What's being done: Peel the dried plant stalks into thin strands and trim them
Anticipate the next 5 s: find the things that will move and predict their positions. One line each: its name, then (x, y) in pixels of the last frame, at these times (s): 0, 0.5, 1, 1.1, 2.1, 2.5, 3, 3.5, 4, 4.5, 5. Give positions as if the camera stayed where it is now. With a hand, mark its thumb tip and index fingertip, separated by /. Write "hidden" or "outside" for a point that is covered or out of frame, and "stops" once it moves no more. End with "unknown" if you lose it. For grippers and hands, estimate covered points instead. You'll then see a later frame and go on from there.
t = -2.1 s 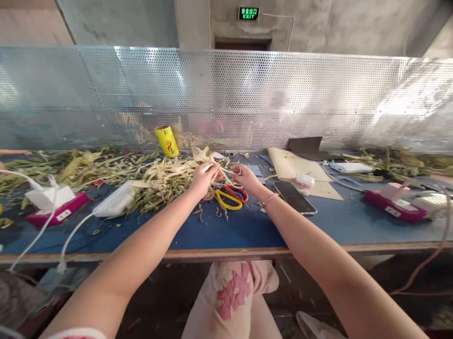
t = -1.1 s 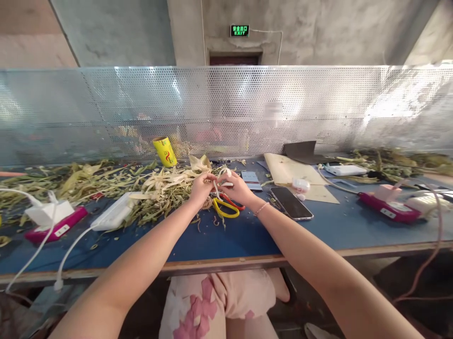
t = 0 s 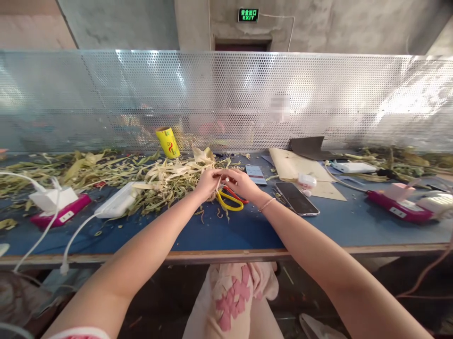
pale dried plant strand: (219, 180) (227, 175) (226, 177) (227, 177) (222, 174) (226, 174) (229, 174) (230, 175) (229, 175) stops
left hand: (227, 179)/(229, 177) (228, 176)/(226, 175) (229, 176)/(225, 176) (230, 176)/(226, 177) (221, 172)/(219, 173) (224, 175)/(225, 175) (231, 175)/(228, 173) (233, 180)/(230, 181) (233, 180)/(226, 187) (232, 179)/(229, 183) (228, 173)/(226, 174)
right hand: (226, 181)/(216, 176) (228, 171)/(228, 174) (229, 171)/(230, 171) (230, 171)/(230, 171) (225, 178)/(231, 167) (230, 172)/(227, 172) (232, 169)/(230, 172) (231, 168)/(236, 173) (229, 167)/(233, 174) (230, 167)/(232, 174) unknown

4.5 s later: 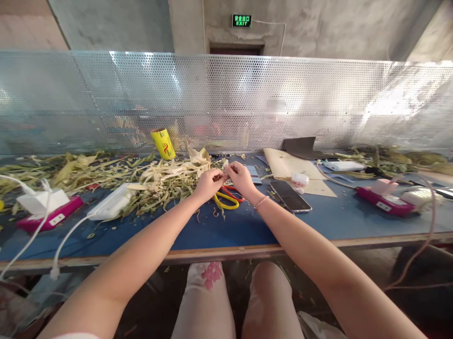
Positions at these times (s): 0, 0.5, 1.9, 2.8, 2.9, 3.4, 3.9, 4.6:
left hand: (227, 178)/(224, 182) (224, 172)/(221, 174) (223, 172)/(219, 171) (225, 179)/(225, 177) (226, 179)/(227, 178) (226, 176)/(224, 177) (223, 175)/(220, 181) (218, 173)/(216, 178)

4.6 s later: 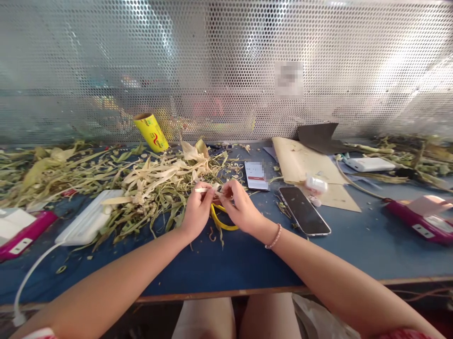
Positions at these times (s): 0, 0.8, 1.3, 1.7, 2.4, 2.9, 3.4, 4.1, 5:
pale dried plant strand: (214, 192) (218, 190) (219, 191) (217, 197) (219, 192) (219, 191) (226, 198) (229, 202) (216, 194)
left hand: (216, 188)/(214, 193) (221, 188)/(219, 197) (223, 197)/(219, 192) (225, 196)/(218, 193) (226, 197)/(219, 195) (222, 192)/(219, 195) (232, 207)/(222, 193) (232, 205)/(232, 206) (219, 190)/(218, 196)
right hand: (223, 197)/(223, 196) (226, 187)/(227, 200) (223, 192)/(223, 196) (224, 193)/(220, 194) (224, 190)/(221, 189) (225, 189)/(226, 193) (230, 186)/(232, 189) (228, 186)/(230, 189) (223, 194)/(219, 196)

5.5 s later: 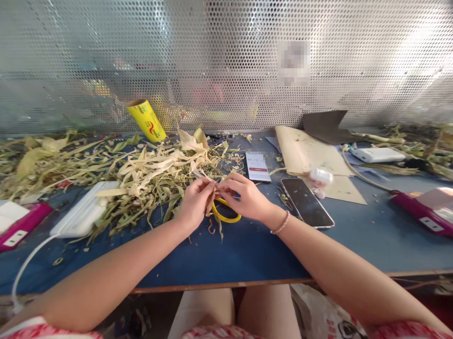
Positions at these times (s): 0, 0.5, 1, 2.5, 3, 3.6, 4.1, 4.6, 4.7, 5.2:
pale dried plant strand: (214, 189) (214, 193) (219, 181) (223, 180) (225, 183) (219, 184) (216, 184) stops
left hand: (217, 182)/(214, 189) (219, 182)/(216, 186) (224, 188)/(218, 178) (219, 187)/(214, 184) (226, 193)/(218, 188) (216, 179)/(215, 187) (213, 176)/(213, 186) (211, 176)/(211, 190) (211, 175)/(210, 189) (208, 174)/(207, 187)
right hand: (224, 192)/(217, 193) (221, 191)/(220, 194) (223, 185)/(223, 189) (233, 174)/(237, 163) (231, 173)/(233, 171) (224, 179)/(225, 178) (221, 178)/(218, 183) (221, 179)/(217, 184) (221, 180)/(216, 185) (226, 180)/(220, 184)

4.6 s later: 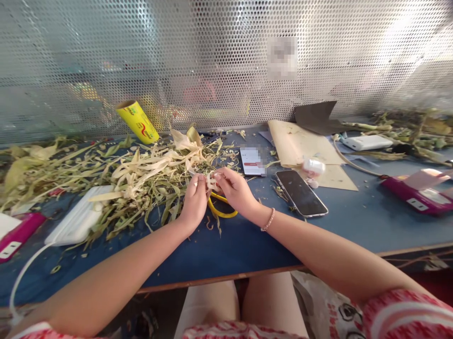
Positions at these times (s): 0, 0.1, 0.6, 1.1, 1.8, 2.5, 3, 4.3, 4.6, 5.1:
pale dried plant strand: (210, 182) (210, 182) (209, 183) (219, 183) (217, 186) (216, 186) (219, 182) (209, 184) stops
left hand: (205, 174)/(206, 187) (205, 173)/(206, 186) (202, 172)/(202, 184) (203, 176)/(201, 187) (199, 170)/(196, 182) (197, 170)/(197, 183) (208, 175)/(207, 183) (210, 176)/(208, 187) (212, 178)/(210, 189) (209, 173)/(203, 188)
right hand: (216, 176)/(212, 181) (215, 177)/(211, 182) (220, 176)/(215, 181) (232, 162)/(228, 168) (228, 164)/(230, 172) (216, 176)/(220, 190) (220, 176)/(222, 181) (214, 183)/(219, 189) (216, 177)/(222, 183) (220, 175)/(224, 182)

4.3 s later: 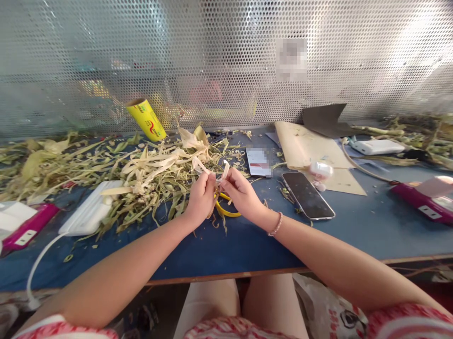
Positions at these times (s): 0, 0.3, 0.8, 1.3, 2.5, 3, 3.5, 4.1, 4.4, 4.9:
pale dried plant strand: (217, 182) (219, 186) (218, 185) (218, 185) (220, 182) (226, 183) (234, 177) (227, 180) (220, 187) (214, 189)
left hand: (217, 174)/(215, 185) (220, 176)/(217, 186) (217, 171)/(210, 186) (216, 170)/(212, 183) (207, 168)/(206, 181) (217, 174)/(214, 184) (228, 182)/(226, 185) (224, 176)/(226, 184) (220, 174)/(220, 184) (210, 177)/(217, 186)
right hand: (222, 181)/(227, 187) (224, 175)/(230, 182) (228, 173)/(232, 180) (231, 171)/(234, 177) (238, 163)/(244, 173) (238, 159)/(244, 168) (249, 151)/(253, 161) (239, 163)/(241, 173) (225, 189)/(224, 195) (220, 211)/(216, 219)

